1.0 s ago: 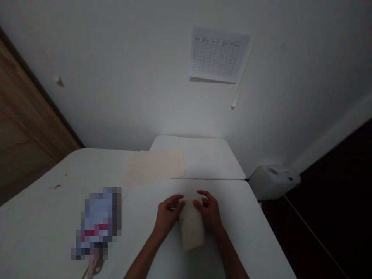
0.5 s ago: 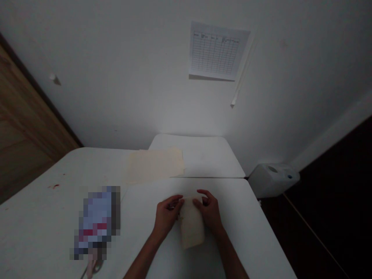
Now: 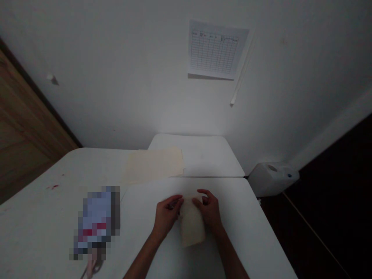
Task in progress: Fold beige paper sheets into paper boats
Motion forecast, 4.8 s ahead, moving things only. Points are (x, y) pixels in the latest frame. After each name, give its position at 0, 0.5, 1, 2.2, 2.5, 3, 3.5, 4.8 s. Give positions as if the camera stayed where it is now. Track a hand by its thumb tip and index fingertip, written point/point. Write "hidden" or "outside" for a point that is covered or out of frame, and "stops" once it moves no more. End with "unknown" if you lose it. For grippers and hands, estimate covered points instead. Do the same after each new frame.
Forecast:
right hand: (194, 199)/(197, 192) (193, 200)/(197, 192) (197, 198)/(196, 201) (198, 199)/(198, 202) (199, 199)/(198, 202) (199, 199)/(198, 202) (200, 198)/(200, 201) (201, 200)/(196, 201)

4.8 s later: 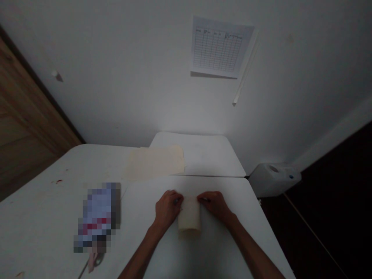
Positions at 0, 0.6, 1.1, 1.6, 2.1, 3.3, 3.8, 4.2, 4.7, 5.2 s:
left hand: (181, 198)/(183, 200) (181, 199)/(182, 200) (181, 198)/(182, 199) (181, 198)/(182, 198) (193, 215)/(197, 205) (187, 216)/(188, 202) (190, 217)/(197, 203) (184, 217)/(185, 203) (184, 211)/(191, 205) (190, 211)/(198, 204)
right hand: (201, 199)/(196, 199) (201, 210)/(198, 199) (200, 222)/(198, 199) (202, 239)/(198, 203) (202, 239)/(198, 200) (201, 239)/(197, 205) (200, 237)/(195, 199) (199, 237)/(196, 196) (201, 241)/(197, 199) (201, 238)/(199, 211)

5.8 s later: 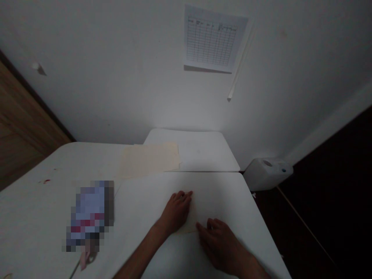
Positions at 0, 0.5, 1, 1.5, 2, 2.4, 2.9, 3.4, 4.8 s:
folded beige paper sheet: (189, 214) (190, 214) (189, 212) (184, 211) (184, 211) (186, 210) (186, 211) (186, 210) (184, 221)
left hand: (186, 207)/(193, 199) (186, 212)/(192, 201) (187, 211)/(192, 196) (178, 216)/(180, 197) (178, 204)/(181, 192) (183, 207)/(185, 194) (182, 207)/(183, 192) (181, 206)/(183, 191) (178, 204)/(182, 203)

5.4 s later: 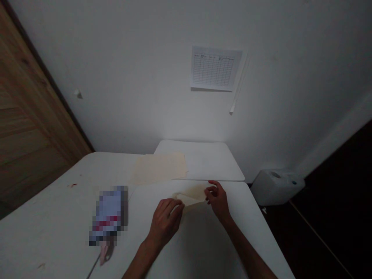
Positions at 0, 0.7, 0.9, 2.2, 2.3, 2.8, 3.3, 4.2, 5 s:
folded beige paper sheet: (191, 199) (193, 206) (193, 209) (189, 213) (189, 213) (189, 213) (190, 213) (190, 211) (192, 210)
left hand: (180, 210)/(185, 208) (176, 227)/(182, 224) (175, 230)/(183, 225) (170, 235)/(182, 223) (170, 235)/(182, 223) (170, 233)/(180, 225) (169, 229)/(176, 226) (178, 214)/(184, 213) (185, 205)/(186, 206)
right hand: (205, 190)/(208, 183) (211, 209)/(214, 200) (212, 217)/(214, 205) (198, 229)/(193, 218) stops

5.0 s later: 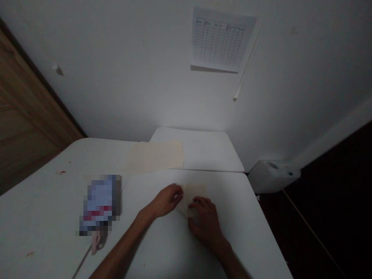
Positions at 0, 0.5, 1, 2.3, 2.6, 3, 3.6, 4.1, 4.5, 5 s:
left hand: (182, 195)/(182, 197) (183, 195)/(182, 198) (183, 196)/(182, 198) (168, 203)/(175, 205) (176, 206)/(179, 201) (182, 198)/(180, 200) (181, 198)/(180, 200) (181, 198)/(181, 199) (181, 198)/(181, 199) (185, 208)/(188, 207)

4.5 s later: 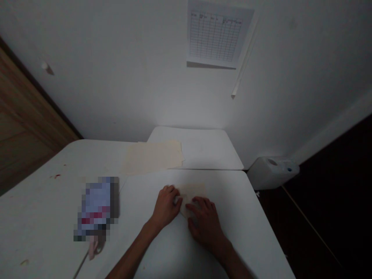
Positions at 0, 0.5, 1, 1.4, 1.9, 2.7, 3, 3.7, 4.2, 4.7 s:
left hand: (180, 198)/(180, 199) (184, 209)/(188, 208) (185, 213)/(189, 204) (186, 214)/(189, 203) (185, 214)/(187, 206) (184, 206)/(186, 197) (184, 204)/(186, 197) stops
right hand: (192, 220)/(186, 207) (192, 221)/(187, 206) (192, 220)/(189, 208) (192, 220)/(189, 210) (194, 227)/(188, 225) (194, 228)/(187, 224) (194, 228)/(187, 224) (194, 227)/(186, 224) (191, 224)/(188, 225) (190, 223)/(185, 220)

